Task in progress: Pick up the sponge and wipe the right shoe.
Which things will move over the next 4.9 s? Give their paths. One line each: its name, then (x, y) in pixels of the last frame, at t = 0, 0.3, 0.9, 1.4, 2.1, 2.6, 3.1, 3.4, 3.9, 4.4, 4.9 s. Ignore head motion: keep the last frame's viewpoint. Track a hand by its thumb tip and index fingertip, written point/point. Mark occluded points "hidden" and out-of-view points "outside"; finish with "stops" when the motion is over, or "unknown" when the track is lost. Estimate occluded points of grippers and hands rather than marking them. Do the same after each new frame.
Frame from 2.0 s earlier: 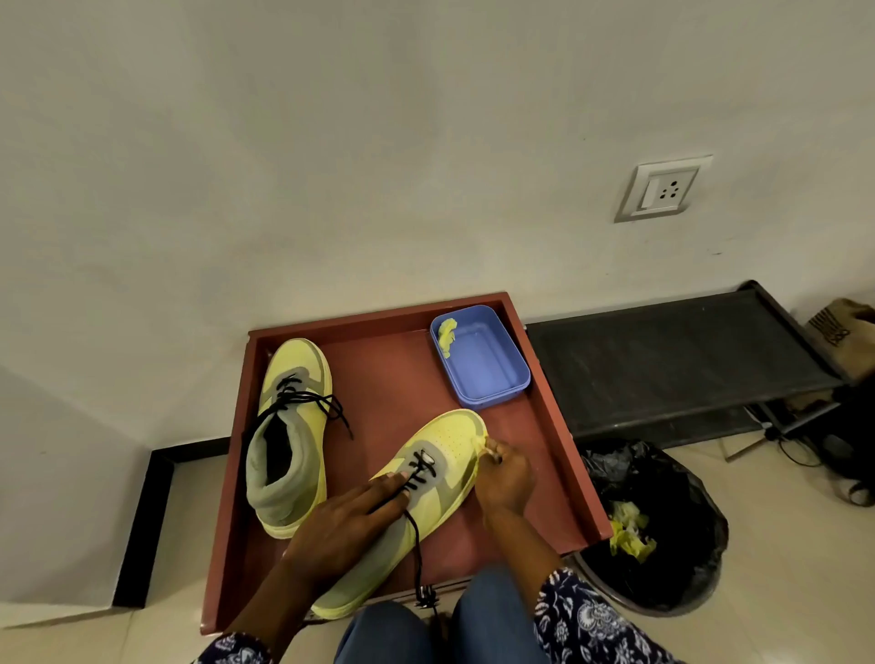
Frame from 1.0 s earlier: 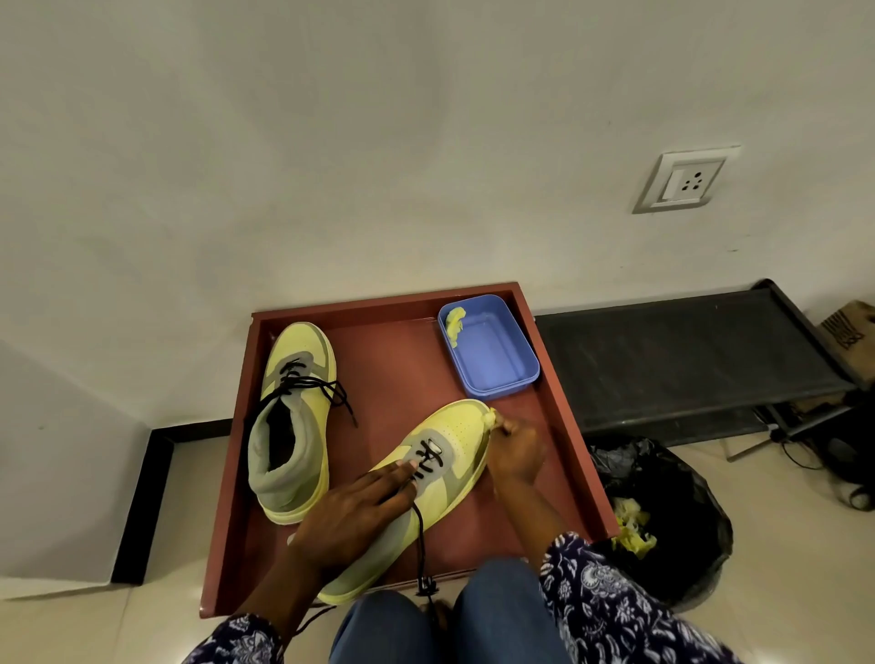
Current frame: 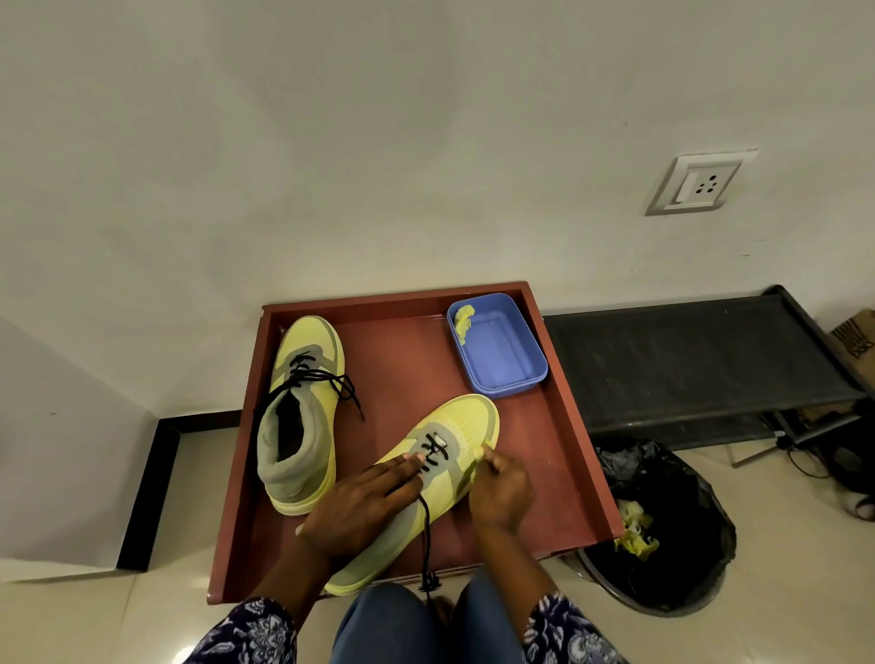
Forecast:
small yellow sponge wipe: (480, 455) (486, 438) (480, 458) (461, 478) (455, 488) (450, 495) (491, 448) (494, 409) (450, 458) (483, 423) (493, 413)
right hand: (486, 454)/(486, 445) (483, 450)/(486, 443) (487, 462)/(504, 454) (472, 480)/(485, 472) (468, 490)/(482, 480) (455, 499)/(472, 497) (499, 441)/(507, 437) (498, 416)/(496, 404) (451, 481)/(442, 459) (489, 433)/(484, 420) (498, 427)/(498, 414)

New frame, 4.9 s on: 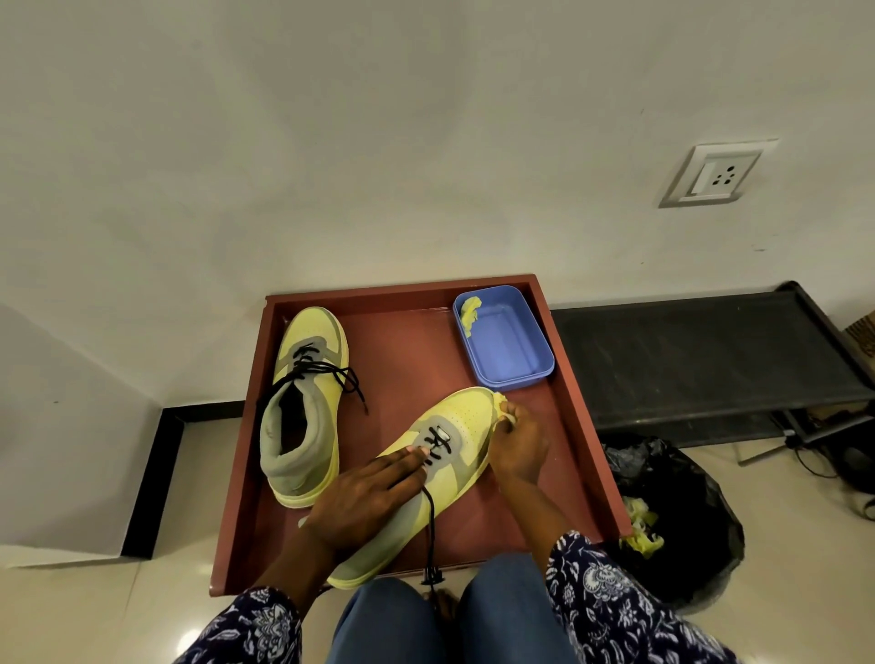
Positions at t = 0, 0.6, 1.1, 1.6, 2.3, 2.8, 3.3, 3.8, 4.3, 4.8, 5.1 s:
yellow and grey sneaker: (412, 481) (412, 482) (411, 481) (411, 481) (409, 482) (409, 482) (410, 483) (419, 493) (428, 485) (438, 490) (439, 487)
small yellow sponge wipe: (499, 408) (484, 403) (453, 423) (462, 396) (482, 397) (471, 410) (443, 405) (443, 415) (503, 426) (539, 454) (553, 468)
left hand: (403, 491)/(428, 472) (404, 491)/(429, 472) (405, 492)/(429, 472) (405, 490)/(428, 472) (404, 491)/(430, 474) (405, 492)/(429, 474) (405, 489)/(427, 473) (413, 502)/(437, 481) (426, 482)/(437, 475) (437, 476)/(407, 473) (434, 472)/(416, 458)
right hand: (504, 423)/(504, 409) (491, 412)/(483, 396) (458, 451)/(451, 425) (474, 396)/(470, 384) (482, 405)/(478, 412) (473, 417)/(464, 420) (451, 403)/(439, 389) (457, 433)/(442, 408) (499, 430)/(491, 432) (533, 453)/(529, 464) (564, 466)/(561, 477)

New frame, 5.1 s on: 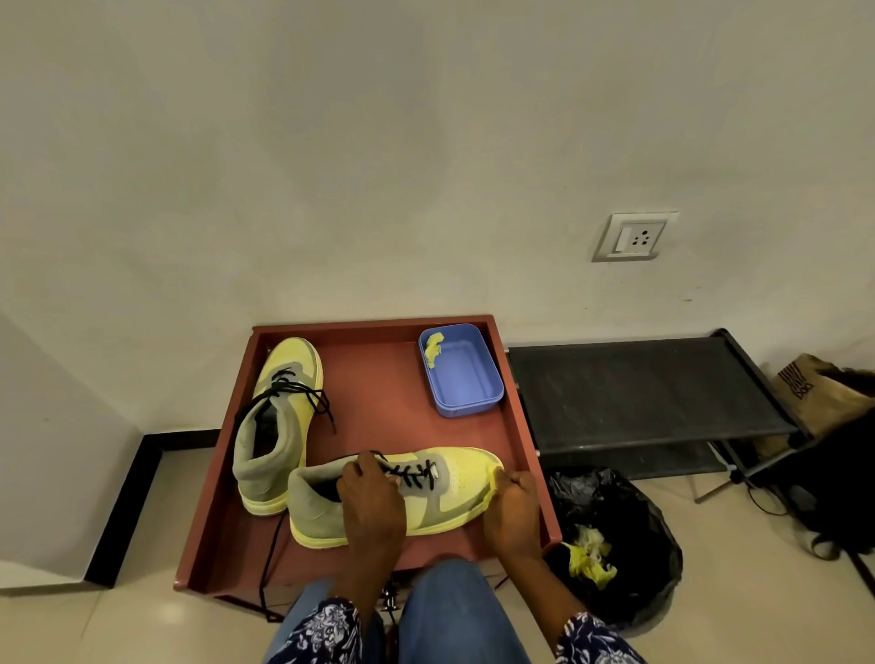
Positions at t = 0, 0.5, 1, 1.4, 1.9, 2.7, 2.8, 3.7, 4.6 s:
small yellow sponge wipe: (494, 479) (478, 449) (464, 447) (467, 446) (425, 452) (436, 449) (427, 451) (416, 447) (482, 479)
left hand: (389, 481)/(374, 468) (385, 493)/(379, 472) (384, 491)/(374, 474) (394, 504)/(364, 476) (392, 509)/(365, 464) (392, 505)/(365, 460) (393, 512)/(366, 463) (397, 511)/(367, 463) (393, 504)/(365, 479)
right hand: (503, 478)/(499, 486) (483, 449)/(482, 440) (478, 446)/(475, 441) (474, 447)/(474, 435) (442, 454)/(422, 439) (447, 448)/(428, 443) (438, 450)/(418, 445) (428, 446)/(411, 446) (497, 482)/(481, 475)

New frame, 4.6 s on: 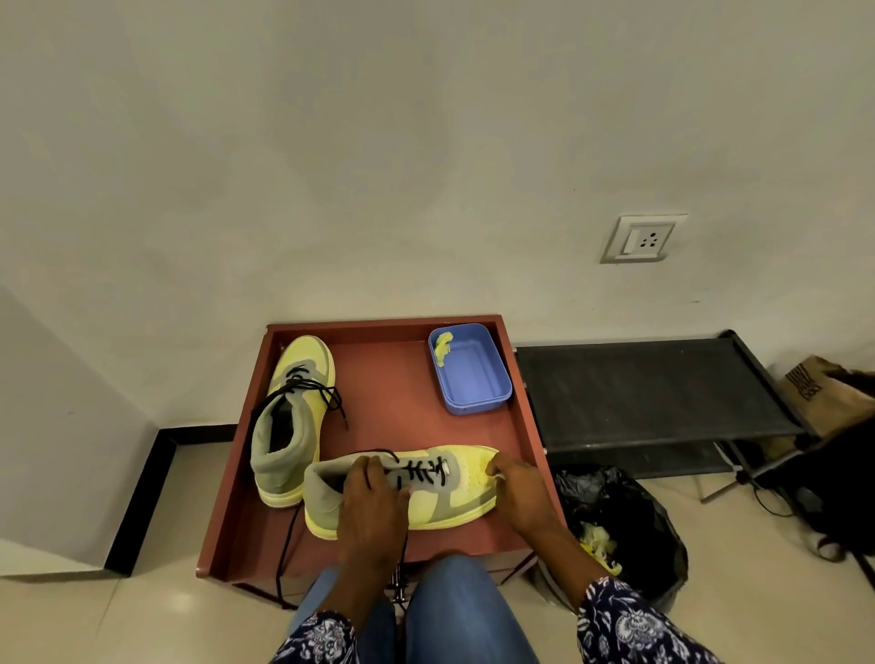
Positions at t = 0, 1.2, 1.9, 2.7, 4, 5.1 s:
yellow and grey sneaker: (403, 490) (416, 447) (391, 455) stops
small yellow sponge wipe: (491, 475) (492, 478) (438, 506) (426, 459) (381, 530) (436, 487)
left hand: (404, 498)/(377, 474) (401, 403)/(390, 401) (399, 440)/(380, 400) (406, 454)/(375, 394) (404, 450)/(378, 397) (401, 454)/(380, 398)
right hand: (505, 479)/(490, 471) (504, 480)/(494, 472) (442, 512)/(428, 487) (430, 464)/(418, 453) (375, 581)/(368, 592) (443, 491)/(427, 480)

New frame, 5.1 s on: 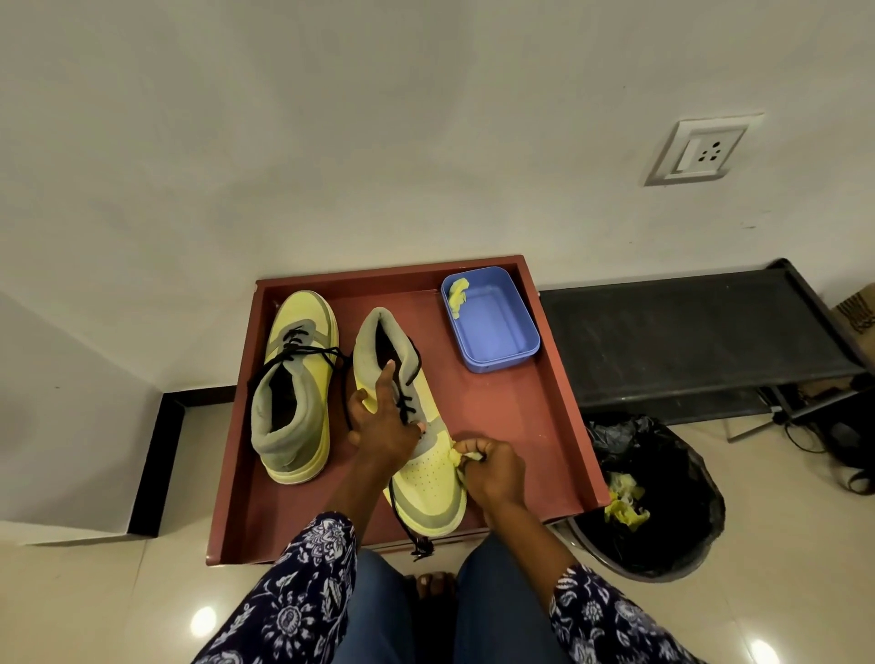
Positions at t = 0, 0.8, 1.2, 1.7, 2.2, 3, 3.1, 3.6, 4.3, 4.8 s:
small yellow sponge wipe: (461, 456) (454, 460) (456, 480) (450, 456) (437, 415) (459, 489) (459, 480) (438, 414) (430, 379) (434, 416)
right hand: (468, 460)/(450, 449) (450, 468)/(450, 462) (460, 489)/(446, 472) (460, 463)/(444, 445) (443, 416)/(432, 405) (467, 491)/(449, 482) (467, 483)/(448, 474) (442, 414)/(430, 408) (432, 383)/(421, 370) (445, 427)/(428, 407)

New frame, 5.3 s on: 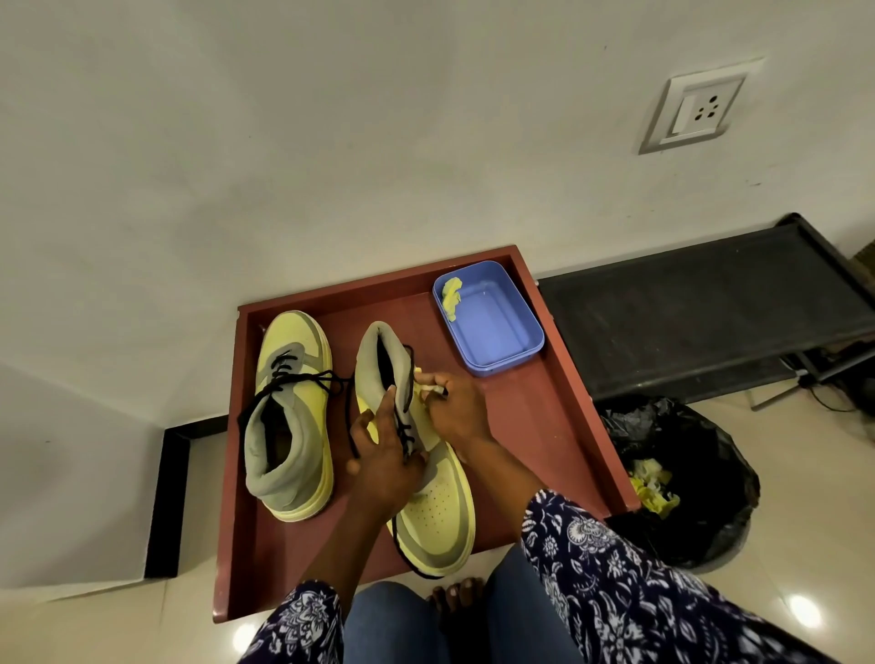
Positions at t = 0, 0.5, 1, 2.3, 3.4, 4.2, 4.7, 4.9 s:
yellow and grey sneaker: (412, 448) (413, 448) (413, 447) (412, 449) (414, 450) (403, 448) (380, 455) (381, 463)
small yellow sponge wipe: (422, 386) (437, 439) (443, 414) (469, 472) (454, 437) (464, 496) (474, 500) (475, 505)
left hand: (422, 448)/(388, 387) (420, 447)/(388, 384) (419, 446)/(390, 385) (420, 440)/(388, 383) (423, 438)/(388, 383) (398, 440)/(388, 400) (365, 443)/(373, 417) (367, 449)/(373, 426)
right hand: (425, 390)/(414, 374) (463, 458)/(435, 446) (443, 420)/(429, 409) (474, 475)/(460, 469) (457, 441)/(444, 430) (469, 499)/(452, 492) (482, 505)/(465, 492) (480, 510)/(466, 496)

